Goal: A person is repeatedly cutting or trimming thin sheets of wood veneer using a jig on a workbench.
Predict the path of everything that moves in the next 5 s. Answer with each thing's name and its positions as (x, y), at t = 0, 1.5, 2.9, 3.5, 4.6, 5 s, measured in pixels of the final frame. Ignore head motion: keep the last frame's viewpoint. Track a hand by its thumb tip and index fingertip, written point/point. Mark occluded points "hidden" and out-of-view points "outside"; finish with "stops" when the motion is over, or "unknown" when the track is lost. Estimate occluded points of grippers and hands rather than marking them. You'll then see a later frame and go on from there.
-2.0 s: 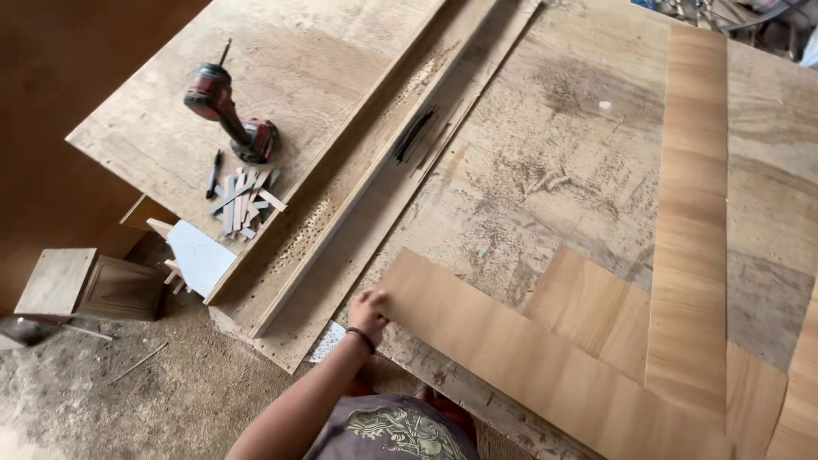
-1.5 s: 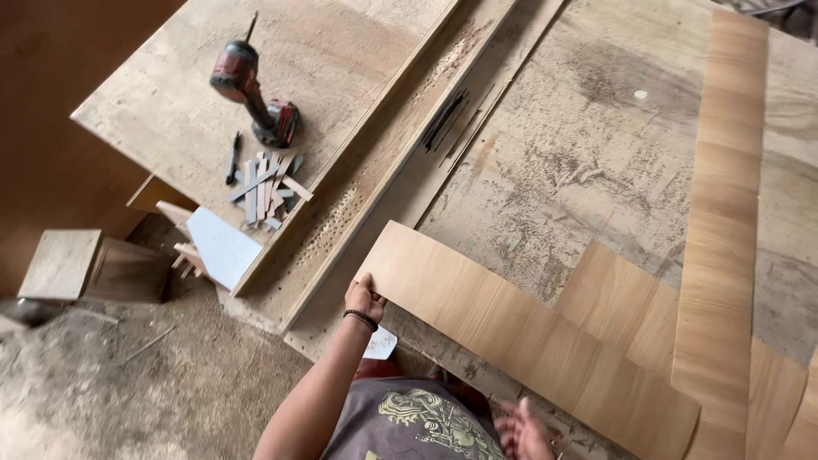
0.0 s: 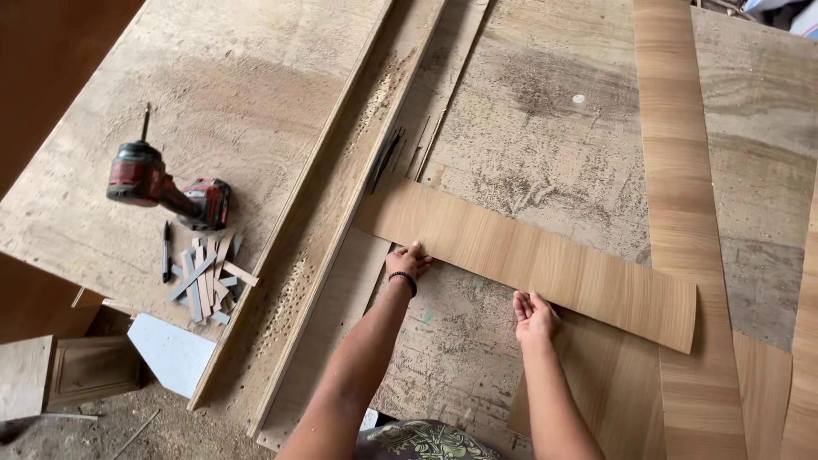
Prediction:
wood-grain veneer sheet: (527, 258) (499, 316) (536, 224) (498, 314) (524, 228) (533, 238)
left hand: (417, 239)/(418, 247) (394, 298)/(396, 307) (427, 209)/(431, 215) (391, 303)/(397, 305) (424, 217)/(428, 222) (429, 236)/(435, 242)
right hand: (531, 292)/(532, 293) (503, 359)/(499, 359) (536, 254)/(536, 256) (527, 352)/(527, 351) (549, 264)/(546, 266) (568, 275)/(575, 281)

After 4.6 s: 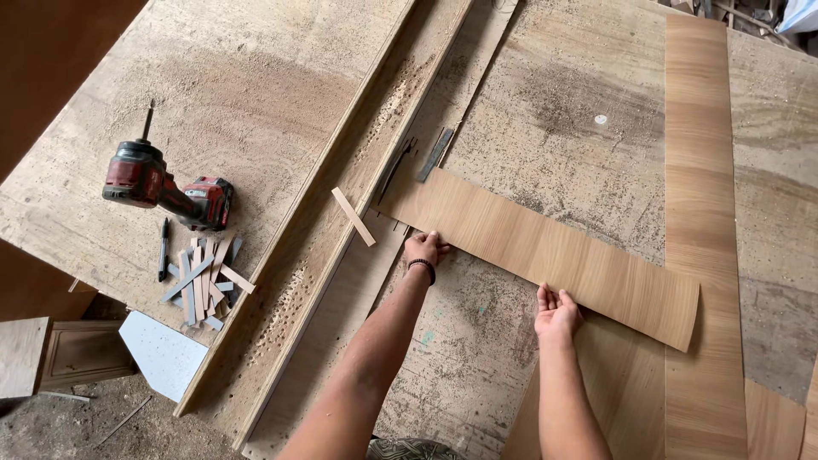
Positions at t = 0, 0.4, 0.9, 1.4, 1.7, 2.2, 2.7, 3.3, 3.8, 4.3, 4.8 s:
wood-grain veneer sheet: (539, 250) (549, 262) (500, 341) (521, 284) (529, 259) (537, 243) (494, 336) (503, 305) (520, 263) (527, 236) (512, 307)
left hand: (436, 231)/(439, 236) (441, 252)/(446, 258) (403, 331)/(410, 335) (428, 271)/(432, 278) (440, 246)/(444, 251) (442, 226)/(447, 232) (397, 336)/(404, 340) (406, 297)/(409, 298) (424, 249)/(427, 253) (434, 226)/(438, 230) (416, 305)/(421, 307)
right hand: (562, 289)/(559, 291) (582, 304)/(588, 310) (525, 390)/(520, 389) (541, 328)/(539, 327) (553, 300)/(550, 301) (558, 281)/(556, 282) (525, 385)/(518, 384) (522, 355)/(519, 353) (538, 304)/(536, 306) (546, 279)/(544, 280) (531, 353)/(529, 353)

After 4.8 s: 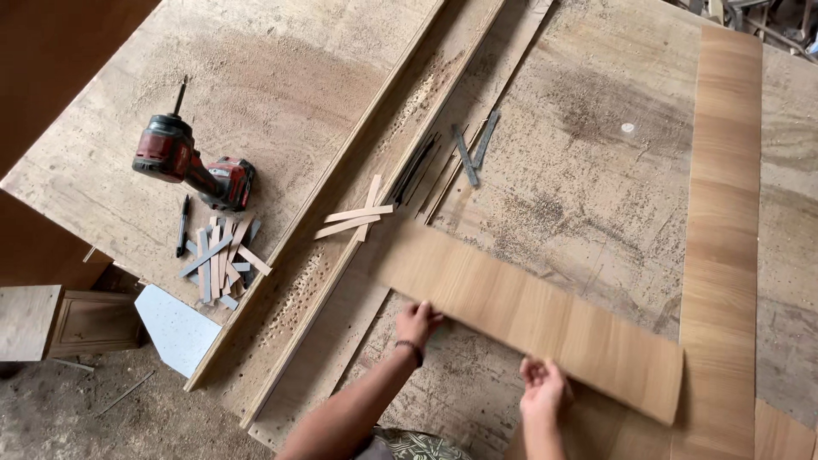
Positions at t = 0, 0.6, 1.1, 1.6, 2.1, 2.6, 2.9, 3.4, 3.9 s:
wood-grain veneer sheet: (527, 313) (514, 303) (534, 261) (542, 244) (518, 319) (501, 318) (512, 289) (522, 258) (539, 239)
left hand: (429, 303)/(434, 306) (429, 290)/(430, 289) (449, 248)/(448, 250) (456, 229)/(456, 233) (429, 314)/(433, 314) (410, 301)/(412, 302) (424, 274)/(425, 279) (438, 244)/(439, 248) (450, 227)/(450, 229)
right hand: (542, 361)/(540, 361) (524, 348)/(522, 345) (547, 302)/(545, 304) (553, 284)/(553, 286) (532, 363)/(528, 363) (507, 362)/(505, 359) (520, 333)/(519, 332) (536, 299)/(535, 299) (546, 279)/(547, 281)

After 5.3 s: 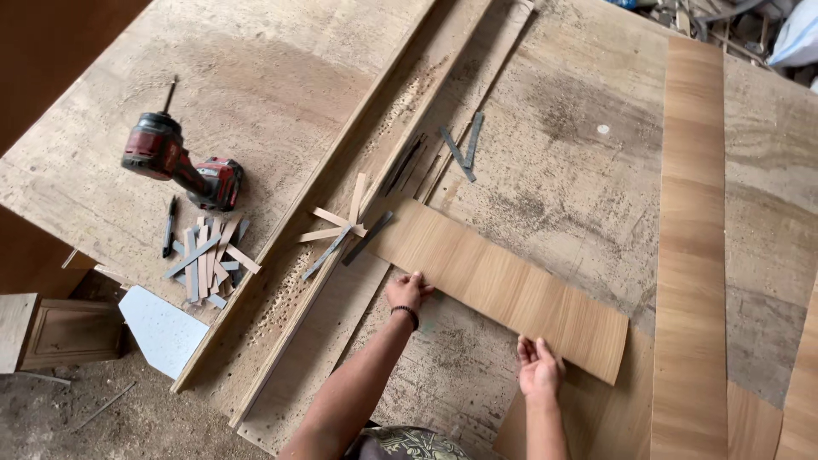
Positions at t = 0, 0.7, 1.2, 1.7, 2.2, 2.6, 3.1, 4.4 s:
wood-grain veneer sheet: (498, 284) (509, 241) (526, 248) (478, 337) (477, 312) (488, 282) (498, 254) (509, 321)
left hand: (419, 271)/(422, 276) (437, 231)/(438, 236) (449, 239)/(447, 243) (393, 334)/(397, 339) (394, 294)/(398, 299) (407, 271)/(410, 275) (420, 244)/(422, 249) (413, 309)/(418, 314)
right hand: (535, 341)/(535, 339) (555, 293)/(553, 296) (578, 295)/(575, 299) (532, 399)/(530, 397) (521, 368)/(520, 366) (531, 339)/(532, 339) (542, 309)/(542, 312) (563, 384)/(561, 382)

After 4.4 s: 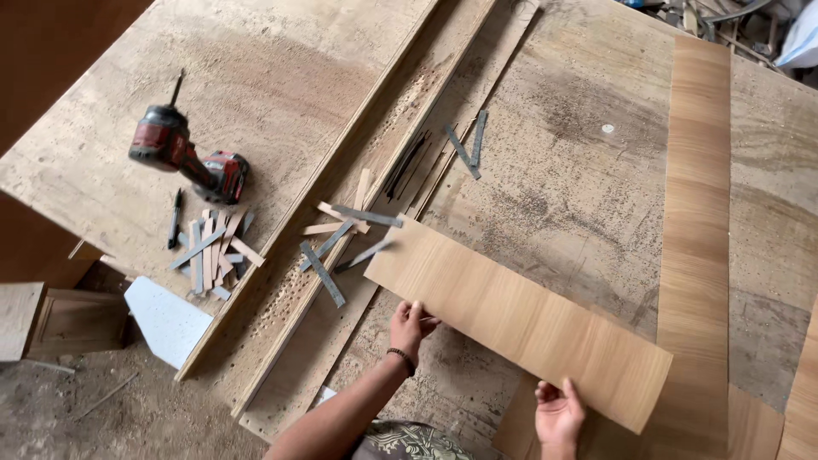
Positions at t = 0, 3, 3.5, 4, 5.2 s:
wood-grain veneer sheet: (514, 317) hidden hidden (520, 371) (485, 277)
bunch of thin veneer strips: (337, 235) (307, 236) stops
left hand: (418, 302)/(424, 308) (317, 262)/(312, 265) (313, 201)/(303, 206) (341, 314)/(326, 328) (429, 274)/(434, 280)

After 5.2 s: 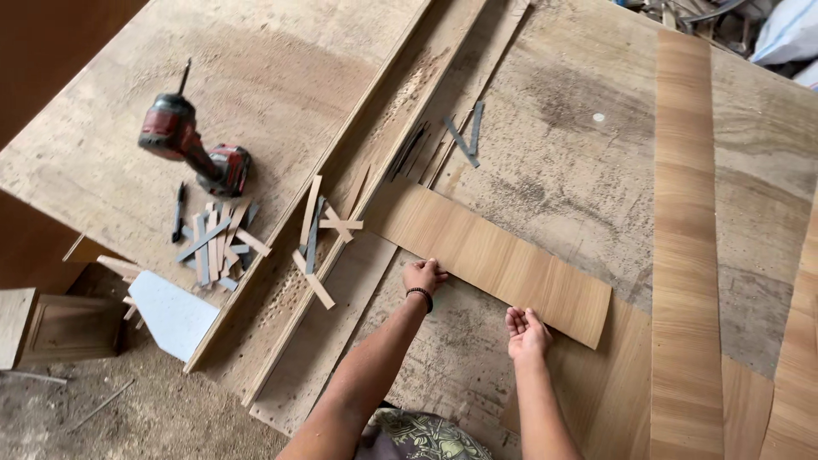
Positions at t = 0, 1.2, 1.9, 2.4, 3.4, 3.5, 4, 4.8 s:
wood-grain veneer sheet: (488, 258) (514, 220) (468, 301) (486, 245) (502, 212) (507, 213) (468, 289) (484, 242)
left hand: (434, 257)/(438, 262) (458, 222)/(460, 227) (404, 294)/(409, 298) (428, 244)/(430, 248) (443, 208)/(446, 213) (446, 213)/(447, 218) (398, 283)/(403, 289) (421, 238)/(426, 244)
right hand: (529, 306)/(524, 307) (555, 267)/(553, 269) (502, 350)/(501, 349) (522, 295)/(520, 295) (536, 255)/(535, 257) (543, 260)/(541, 262) (496, 341)/(492, 341) (513, 291)/(512, 290)

